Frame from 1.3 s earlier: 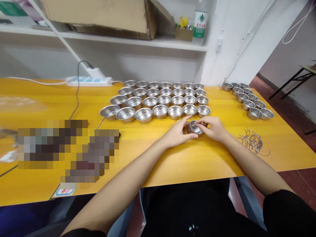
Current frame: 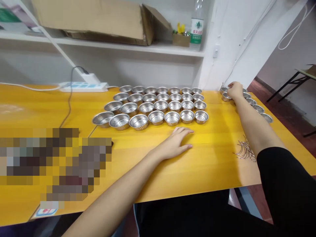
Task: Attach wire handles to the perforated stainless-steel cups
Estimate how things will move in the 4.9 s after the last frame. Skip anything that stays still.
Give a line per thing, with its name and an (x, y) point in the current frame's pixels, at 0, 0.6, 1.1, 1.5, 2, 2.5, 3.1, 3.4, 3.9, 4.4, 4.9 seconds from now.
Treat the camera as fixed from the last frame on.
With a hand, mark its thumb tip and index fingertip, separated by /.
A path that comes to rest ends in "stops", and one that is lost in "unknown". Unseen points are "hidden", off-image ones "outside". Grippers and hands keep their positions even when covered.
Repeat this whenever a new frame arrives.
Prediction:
right hand: (229, 91)/(227, 88) (227, 97)/(224, 94) (206, 116)/(205, 116) (207, 118)/(205, 114) (202, 125)/(201, 118) (203, 124)/(201, 121) (204, 124)/(201, 119) (204, 124)/(201, 118) (204, 124)/(201, 114) (202, 125)/(201, 119) (205, 110)/(205, 110)

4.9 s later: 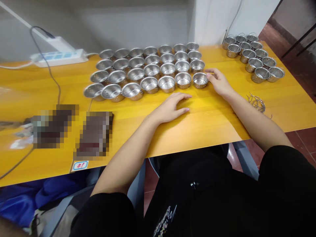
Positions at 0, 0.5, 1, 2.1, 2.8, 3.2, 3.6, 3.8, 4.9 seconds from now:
perforated steel cup: (200, 80) (199, 104) (199, 104) (199, 104) (205, 103) (195, 102) (195, 103) (195, 103) (193, 91)
left hand: (190, 110)/(191, 98) (191, 113)/(189, 88) (194, 122)/(189, 84) (182, 106)/(179, 80) (191, 115)/(189, 87) (196, 118)/(191, 90) (197, 117)/(190, 96) (197, 116)/(191, 97) (190, 107)/(187, 87)
right hand: (202, 72)/(203, 72) (203, 74)/(204, 77) (203, 80)/(203, 81) (202, 77)/(198, 87) (200, 97)/(199, 93) (191, 99)/(196, 95) (190, 98)/(193, 94) (189, 98)/(192, 95) (198, 99)/(198, 97)

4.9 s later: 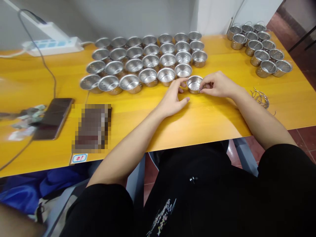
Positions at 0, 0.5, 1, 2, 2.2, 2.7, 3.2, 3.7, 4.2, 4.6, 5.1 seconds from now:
perforated steel cup: (195, 84) (189, 90) (201, 98) (218, 92) (214, 93) (198, 91) (199, 96) (199, 96) (194, 109) (195, 102) (193, 99)
left hand: (191, 102)/(188, 81) (194, 100)/(185, 86) (194, 112)/(191, 83) (183, 90)/(177, 72) (186, 93)/(181, 77) (199, 107)/(189, 92) (179, 87)/(167, 68) (191, 114)/(187, 74) (203, 122)/(200, 102) (201, 114)/(199, 93) (193, 111)/(196, 91)
right hand: (199, 94)/(199, 92) (196, 97)/(192, 84) (195, 95)/(193, 87) (210, 65)/(209, 78) (211, 64)/(208, 79) (205, 98)/(202, 84) (198, 82)/(197, 72) (217, 100)/(203, 82) (202, 122)/(201, 111) (202, 99)/(200, 100) (262, 83)/(263, 78)

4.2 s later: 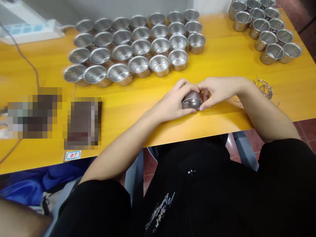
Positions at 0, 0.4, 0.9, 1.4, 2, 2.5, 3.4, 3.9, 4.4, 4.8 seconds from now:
perforated steel cup: (192, 101) (192, 93) (190, 91) (192, 94) (194, 96) (195, 95) (195, 94) (192, 88) (185, 82) (183, 84)
curved wire handle: hidden hidden hidden hidden hidden (260, 77) (236, 72) (220, 68) (208, 75) (202, 78)
left hand: (201, 116)/(198, 93) (199, 107)/(197, 83) (191, 103)/(194, 82) (192, 105)/(196, 85) (193, 107)/(199, 87) (193, 107)/(200, 87) (194, 106)/(201, 87) (193, 100)/(196, 80) (192, 98)/(188, 73) (192, 100)/(188, 73)
right hand: (200, 115)/(199, 104) (199, 90)/(198, 92) (267, 71)/(268, 65) (263, 81)/(266, 80) (252, 85)/(258, 88) (254, 73)/(259, 76) unknown

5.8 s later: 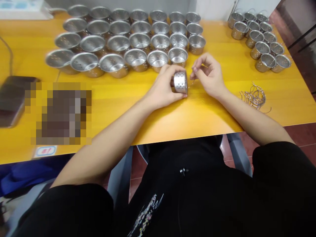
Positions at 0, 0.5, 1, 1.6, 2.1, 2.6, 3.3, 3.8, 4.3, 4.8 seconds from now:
perforated steel cup: (180, 82) (181, 83) (182, 85) (183, 85) (183, 85) (180, 82) (177, 75) (175, 73) stops
curved wire handle: (192, 78) (189, 79) hidden hidden hidden hidden (185, 79) (181, 79) (181, 77) (181, 75)
left hand: (189, 99)/(184, 73) (189, 99)/(186, 75) (193, 103)/(189, 76) (192, 102)/(189, 76) (190, 102)/(191, 73) (189, 99)/(188, 73) (187, 92)/(181, 58) (182, 88)/(177, 54) (186, 87)/(179, 55) (184, 83)/(183, 57)
right hand: (185, 64)/(198, 66) (186, 73)/(190, 75) (185, 75)/(194, 85) (183, 79)/(198, 86) (185, 77)/(193, 91) (188, 83)/(187, 86) (186, 83)/(184, 86) (182, 86)/(184, 90) (182, 85)/(184, 89) (184, 83)/(185, 88)

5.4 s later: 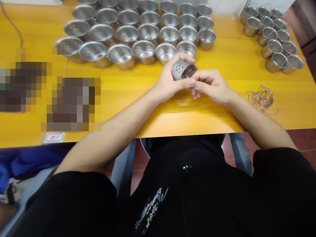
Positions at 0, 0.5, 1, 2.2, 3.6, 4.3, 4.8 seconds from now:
perforated steel cup: (183, 70) (183, 70) (184, 71) (183, 68) (185, 74) (188, 76) (186, 73)
left hand: (190, 87)/(192, 64) (193, 84)/(190, 65) (193, 86)/(190, 65) (194, 83)/(188, 61) (197, 89)/(189, 68) (200, 93)/(192, 70) (196, 95)/(192, 67)
right hand: (189, 83)/(190, 89) (189, 85)/(190, 90) (192, 88)/(189, 92) (190, 82)/(192, 88) (190, 89)/(191, 97) (192, 98)/(193, 98) (192, 95)/(192, 99)

